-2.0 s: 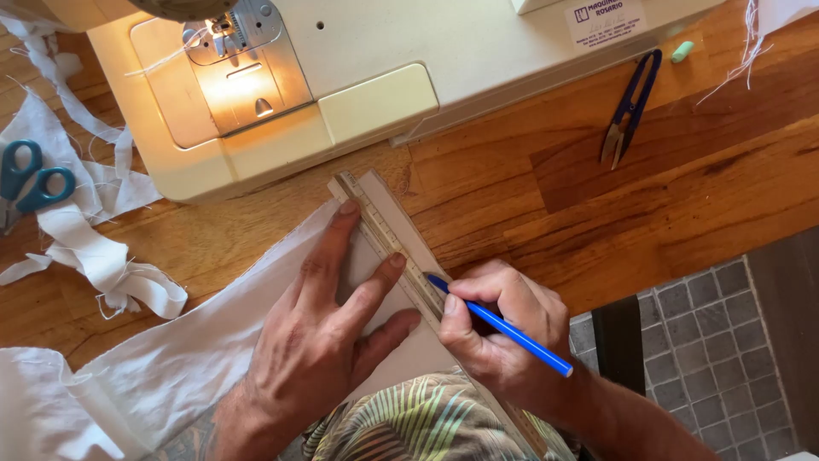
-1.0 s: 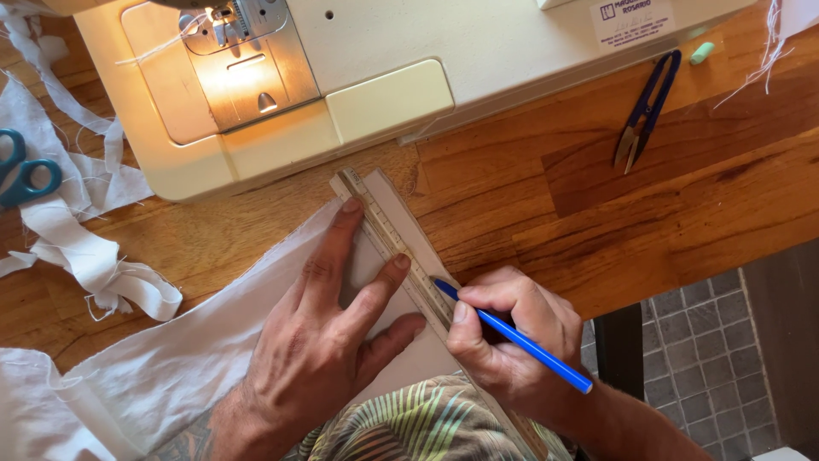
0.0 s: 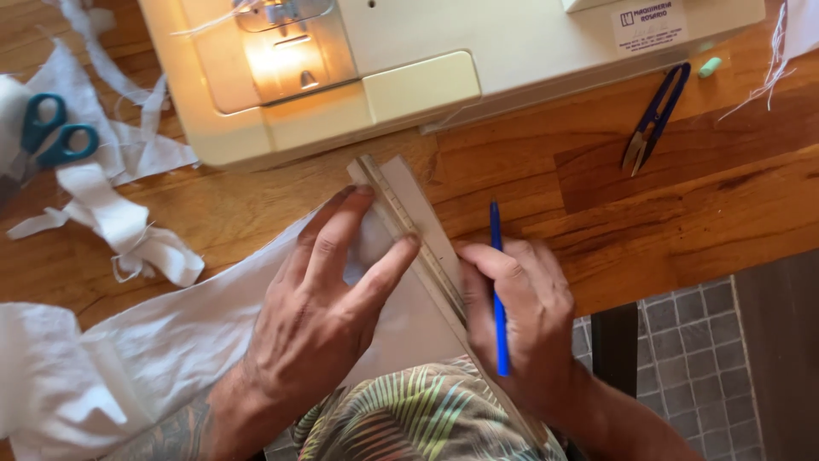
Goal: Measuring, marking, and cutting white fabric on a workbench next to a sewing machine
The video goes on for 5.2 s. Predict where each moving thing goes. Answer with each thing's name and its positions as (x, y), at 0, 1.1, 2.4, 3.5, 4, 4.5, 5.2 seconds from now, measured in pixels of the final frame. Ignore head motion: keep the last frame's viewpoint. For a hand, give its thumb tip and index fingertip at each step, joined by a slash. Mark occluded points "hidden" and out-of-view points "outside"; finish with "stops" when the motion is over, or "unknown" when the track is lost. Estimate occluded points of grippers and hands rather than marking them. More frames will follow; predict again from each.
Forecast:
beige triangular scale ruler: (450, 302) (539, 331) (248, 348) (259, 367) stops
blue pen: (498, 289) (578, 341) (309, 288) (326, 263) (321, 266) (310, 291) (302, 337)
long wide white fabric panel: (198, 339) (291, 333) (218, 351) (247, 332) stops
left hand: (361, 269)/(412, 239) (190, 370)/(136, 292) (279, 407)/(237, 366) (288, 415)/(247, 389) stops
right hand: (464, 261)/(461, 250) (530, 324)/(544, 323) (300, 320)/(281, 296) (298, 275)/(288, 271) (293, 281)/(287, 279) (286, 304)/(270, 306) (284, 350)/(269, 352)

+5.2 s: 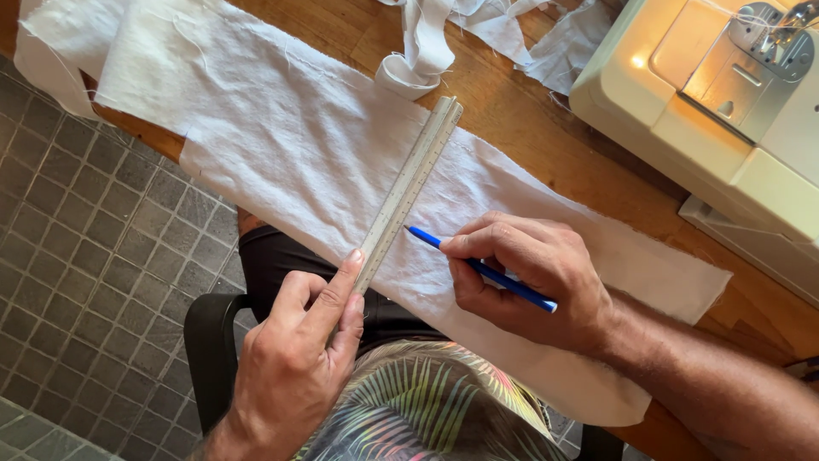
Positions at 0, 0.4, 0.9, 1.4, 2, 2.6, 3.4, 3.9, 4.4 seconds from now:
beige triangular scale ruler: (376, 250) (377, 249) (237, 193) (206, 174) (205, 174) (210, 170) stops
blue pen: (481, 268) (482, 268) (497, 272) (490, 268) (491, 267) (487, 248) (296, 161) stops
left hand: (358, 301)/(356, 251) (358, 301)/(355, 252) (227, 243)/(216, 194) (195, 215)/(190, 170) stops
right hand: (447, 261)/(449, 253) (448, 261)/(449, 253) (465, 272)/(466, 261) (462, 267)/(458, 258) (462, 264)/(460, 257) (457, 245)/(460, 241) (270, 158)/(265, 152) stops

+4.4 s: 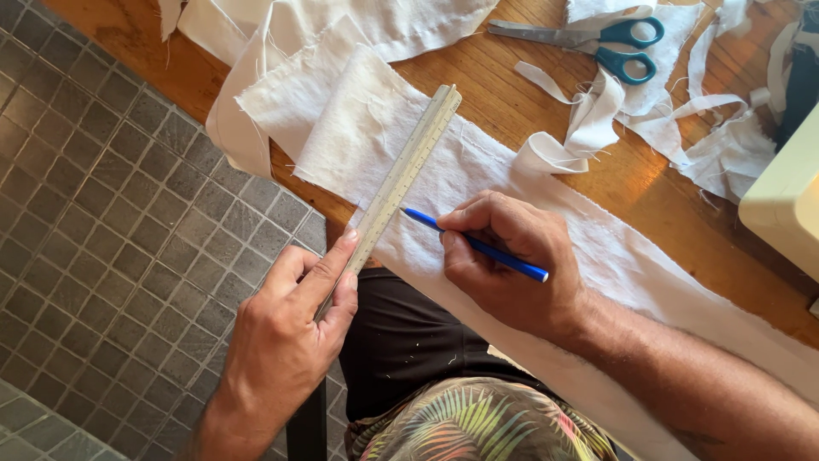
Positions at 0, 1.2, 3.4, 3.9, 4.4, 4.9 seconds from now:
beige triangular scale ruler: (371, 228) (367, 227) (334, 165) (341, 167) (313, 100) (335, 142)
blue pen: (475, 243) (626, 338) hidden hidden hidden outside
long wide white fabric panel: (576, 254) (576, 254) hidden (628, 328) stops
left hand: (351, 276)/(354, 232) (346, 281)/(348, 234) (348, 208)/(326, 138) (361, 209)/(329, 139) (324, 154)/(299, 108) (404, 80)/(408, 52)
right hand: (447, 234)/(447, 233) (587, 322)/(572, 280) unknown

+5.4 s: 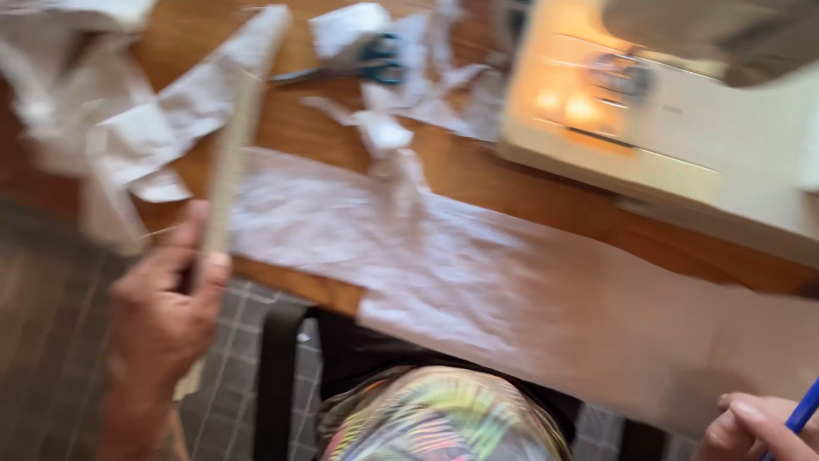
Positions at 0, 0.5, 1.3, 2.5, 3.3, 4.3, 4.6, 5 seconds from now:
beige triangular scale ruler: (220, 230) (203, 277) (209, 263) (209, 262) outside (668, 377) (646, 364) (651, 361)
blue pen: (801, 412) (665, 319) (679, 321) (675, 320) outside (673, 407) (652, 394) (655, 396)
long wide white fabric panel: (493, 295) (493, 295) (493, 295) (493, 295) (493, 295) (390, 264) (346, 247) (346, 247)
left hand: (216, 253)/(205, 221) (201, 305)/(192, 255) (207, 286)/(203, 240) (206, 287)/(201, 241) outside/(737, 430) (299, 215)/(295, 192) (585, 355)/(627, 299) (615, 356)/(669, 302)
right hand: (746, 412)/(728, 407) (630, 333)/(625, 323) (640, 344)/(637, 322) (640, 329)/(638, 324) outside (663, 382)/(661, 390) (652, 386)/(636, 385) (637, 371)/(648, 373)

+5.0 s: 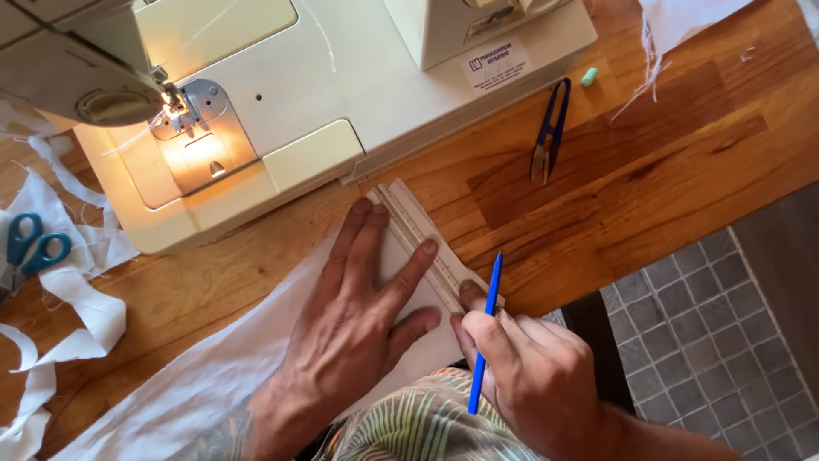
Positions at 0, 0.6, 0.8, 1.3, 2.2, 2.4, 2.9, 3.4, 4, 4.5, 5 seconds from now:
beige triangular scale ruler: (463, 301) (458, 294) (457, 293) (455, 291) (462, 293) (460, 292) (456, 320) (426, 371) (401, 363) stops
blue pen: (485, 330) (483, 325) (482, 323) (480, 321) (536, 328) (532, 325) (504, 300) (560, 263) (588, 232) (587, 228) (568, 225)
long wide white fabric panel: (218, 378) (218, 378) (218, 378) (218, 378) (218, 378) (218, 378) (218, 378) (281, 348) (314, 344) (319, 347) (297, 341)
left hand: (442, 315)/(434, 242) (438, 308)/(427, 234) (438, 308)/(426, 233) (440, 308)/(426, 233) (439, 306)/(425, 231) (439, 304)/(425, 231) (391, 285)/(404, 251) (354, 317)/(372, 292) (263, 303)/(248, 312) (274, 309)/(256, 317) (245, 276)/(235, 278)
right hand: (459, 320)/(466, 315) (453, 319)/(462, 317) (452, 318)/(460, 315) (452, 315)/(460, 311) (482, 301)/(497, 295) (479, 300)/(495, 293) (467, 275)/(477, 261) (523, 250)/(539, 231) (569, 219)/(570, 206) (560, 212)/(575, 195) (534, 215)/(547, 194)

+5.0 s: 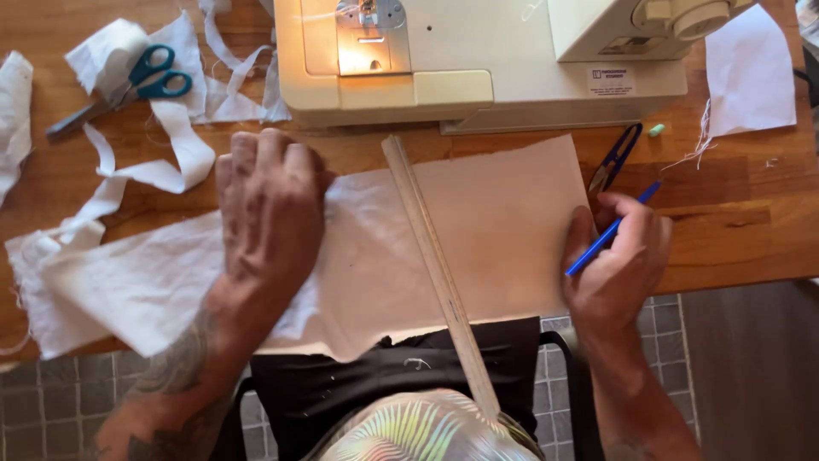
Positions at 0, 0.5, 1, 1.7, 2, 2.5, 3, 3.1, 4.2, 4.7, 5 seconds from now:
beige triangular scale ruler: (442, 279) (436, 295) (360, 337) (367, 331) (366, 329) (366, 326) (364, 322) (364, 324) (61, 366) outside (114, 368)
blue pen: (614, 228) (527, 295) (513, 304) (507, 312) (502, 313) (441, 287) (435, 267) (435, 268) (368, 268) (417, 234) (414, 261)
long wide white fabric panel: (326, 262) (320, 248) (320, 248) (320, 248) (320, 248) (320, 248) (320, 248) (320, 248) (327, 274) (286, 269) (279, 275)
left hand: (329, 175)/(322, 173) (438, 319)/(450, 295) (360, 355)/(374, 323) (364, 347)/(373, 320) (366, 347)/(372, 318) (371, 344)/(372, 318) (363, 346)/(372, 315) (362, 347)/(373, 316) (95, 375)/(37, 353) outside (127, 370)/(73, 360)
right hand: (590, 212)/(605, 200) (510, 278)/(511, 252) (494, 287)/(496, 271) (486, 293)/(483, 282) (480, 296)/(478, 285) (411, 296)/(403, 288) (408, 275)/(401, 269) (408, 275)/(400, 270) (327, 306)/(348, 257) (372, 276)/(407, 226) (379, 288)/(389, 230)

